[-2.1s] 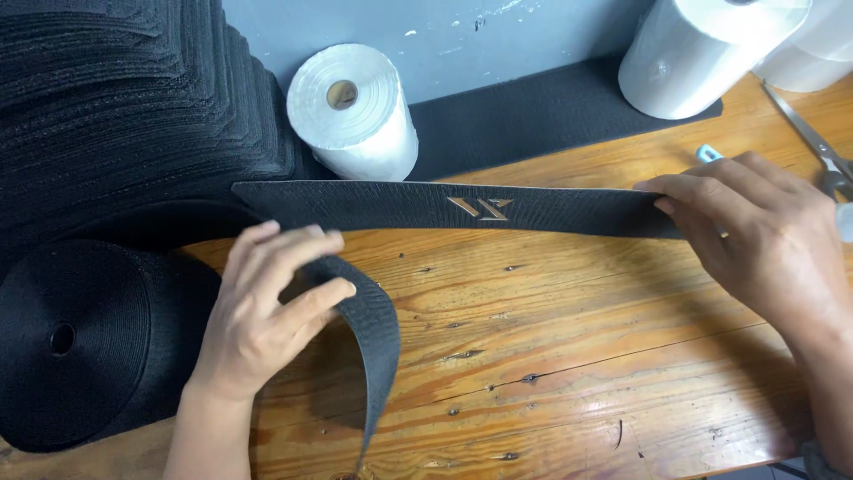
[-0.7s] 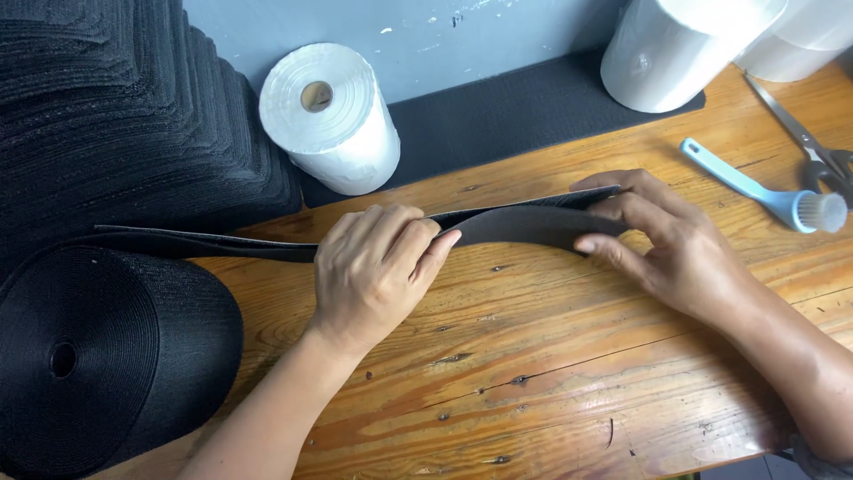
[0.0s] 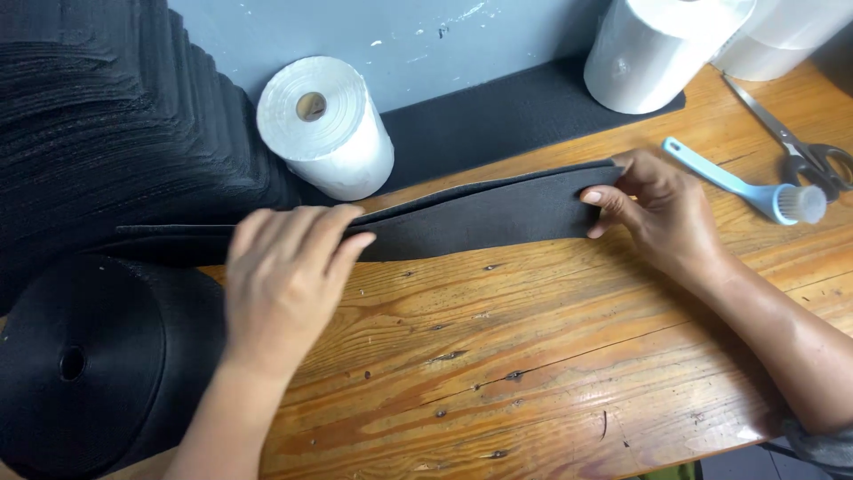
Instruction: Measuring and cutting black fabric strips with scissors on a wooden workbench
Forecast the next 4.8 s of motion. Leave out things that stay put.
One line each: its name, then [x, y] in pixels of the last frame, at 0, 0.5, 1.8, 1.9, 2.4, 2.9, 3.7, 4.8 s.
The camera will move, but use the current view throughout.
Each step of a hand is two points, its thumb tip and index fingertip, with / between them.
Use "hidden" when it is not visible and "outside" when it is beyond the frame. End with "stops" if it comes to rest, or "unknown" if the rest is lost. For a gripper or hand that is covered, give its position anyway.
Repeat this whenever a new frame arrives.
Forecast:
black template strip with cut-out logo: [386, 213] [411, 193] [417, 164] [419, 163] [423, 203] [438, 198] [425, 190] [432, 193]
black fabric strip unwinding from a roll: [400, 237] [415, 223] [423, 198] [424, 197] [431, 222] [441, 224] [427, 214] [435, 218]
left hand: [370, 238]/[355, 212] [243, 252]/[221, 223] [225, 273]/[194, 231] [202, 260]/[190, 230] [178, 258]/[166, 234] [185, 257]/[190, 252] stops
right hand: [590, 196]/[604, 194] [615, 172]/[622, 180] [652, 145]/[652, 144] [655, 146]/[644, 140] [660, 162]/[656, 167] [671, 159]/[674, 160] [663, 168]/[650, 144] [664, 155]/[678, 137]

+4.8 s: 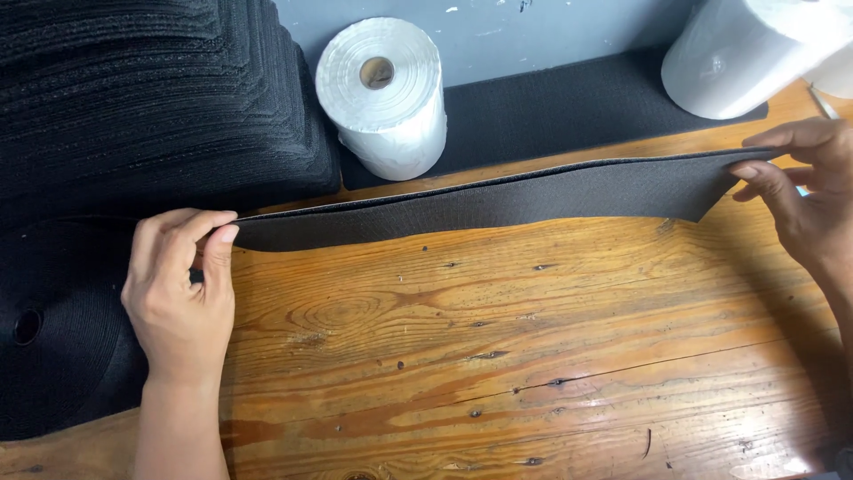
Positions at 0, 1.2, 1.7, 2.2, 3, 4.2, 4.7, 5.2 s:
black template strip with cut-out logo: [493, 177] [487, 176] [497, 161] [493, 170] [465, 210] hidden hidden [496, 139]
black fabric strip unwinding from a roll: [493, 205] [487, 205] [490, 198] [486, 206] [472, 311] [463, 348] [459, 386] [444, 411]
left hand: [227, 223]/[228, 216] [239, 221]/[230, 217] [245, 221]/[232, 217] [237, 222]/[228, 222] [257, 235]/[274, 227] [292, 282]/[283, 277] [299, 280]/[294, 282] [299, 285]/[291, 283]
right hand: [740, 162]/[758, 144] [751, 152]/[779, 145] [737, 170]/[760, 168] [697, 271]/[687, 265] [761, 357]/[677, 352] unknown

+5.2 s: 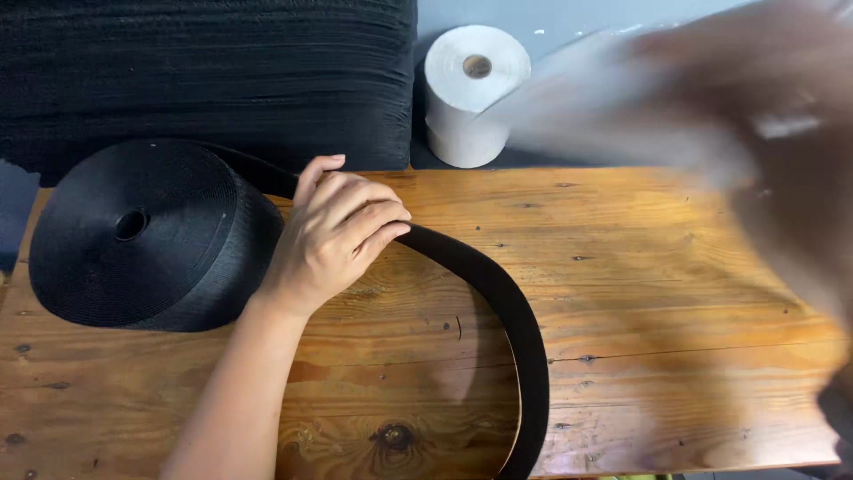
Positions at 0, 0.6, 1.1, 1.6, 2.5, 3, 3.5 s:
black template strip with cut-out logo: [633, 100] [504, 233] [588, 253] [575, 230] [574, 187] [556, 169] [557, 155]
black fabric strip unwinding from a roll: [525, 340] [508, 327] [505, 322] [526, 309] [573, 206] [558, 195] [551, 196]
left hand: [409, 217]/[402, 215] [414, 218]/[399, 213] [418, 207]/[406, 200] [417, 208]/[402, 202] [390, 190]/[375, 183] [360, 175]/[340, 167] [348, 174]/[323, 170]
right hand: [609, 116]/[572, 84] [482, 222]/[457, 163] [625, 302]/[597, 246] [548, 434]/[539, 368] [733, 217]/[736, 195] [737, 194]/[750, 179] [728, 199]/[737, 192]

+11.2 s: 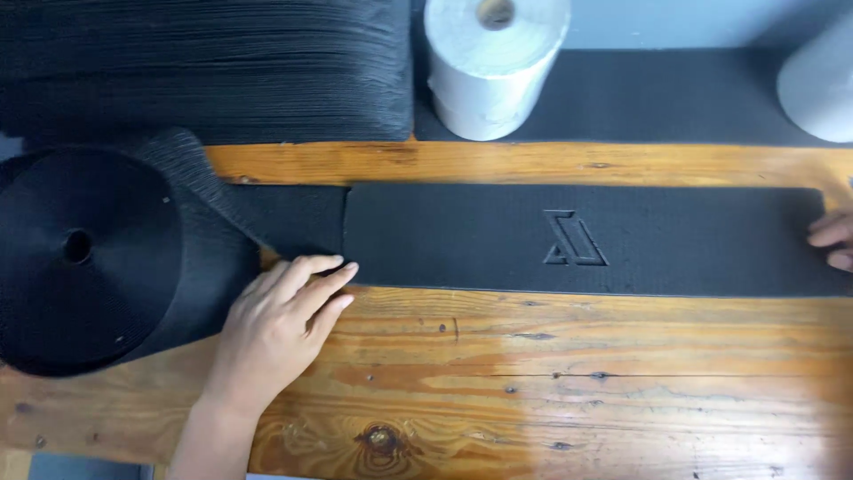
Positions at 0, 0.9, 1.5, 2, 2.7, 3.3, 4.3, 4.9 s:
black template strip with cut-out logo: [576, 239] [575, 251] [571, 260] [569, 267] stops
black fabric strip unwinding from a roll: [307, 220] [277, 208] stops
left hand: [349, 295]/[352, 266] [393, 266]/[395, 194] [386, 270]/[389, 191] [373, 267]/[385, 197] [372, 267]/[385, 197] [371, 269]/[385, 212] stops
right hand: [816, 252]/[803, 233] [815, 272]/[804, 258] [809, 272]/[808, 218] outside/[811, 229] [823, 275]/[801, 226] [821, 280]/[804, 237] [827, 293]/[807, 240] [829, 297]/[811, 244]

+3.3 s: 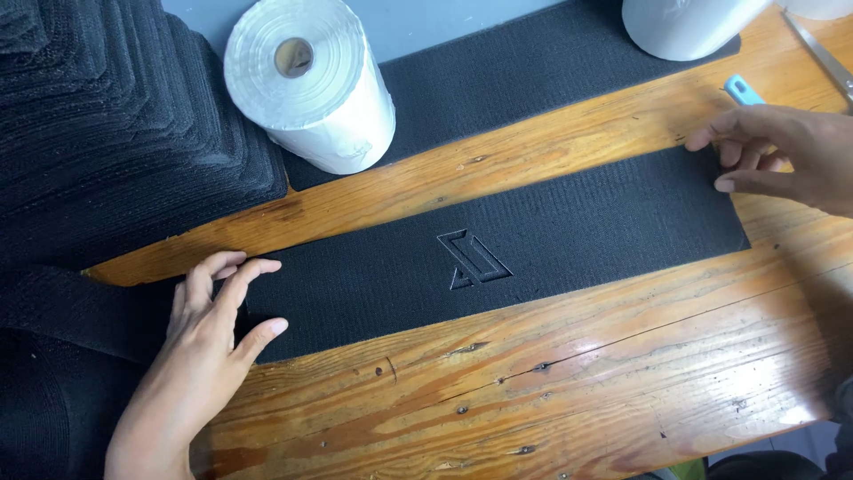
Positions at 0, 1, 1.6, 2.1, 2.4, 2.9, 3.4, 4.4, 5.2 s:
right hand: [722, 183]/[694, 147] [730, 194]/[697, 150] [734, 197]/[702, 152] [732, 196]/[702, 152] [744, 153]/[705, 149] [729, 182]/[700, 154] [722, 204]/[702, 149] [720, 205]/[694, 147] [756, 204]/[734, 150]

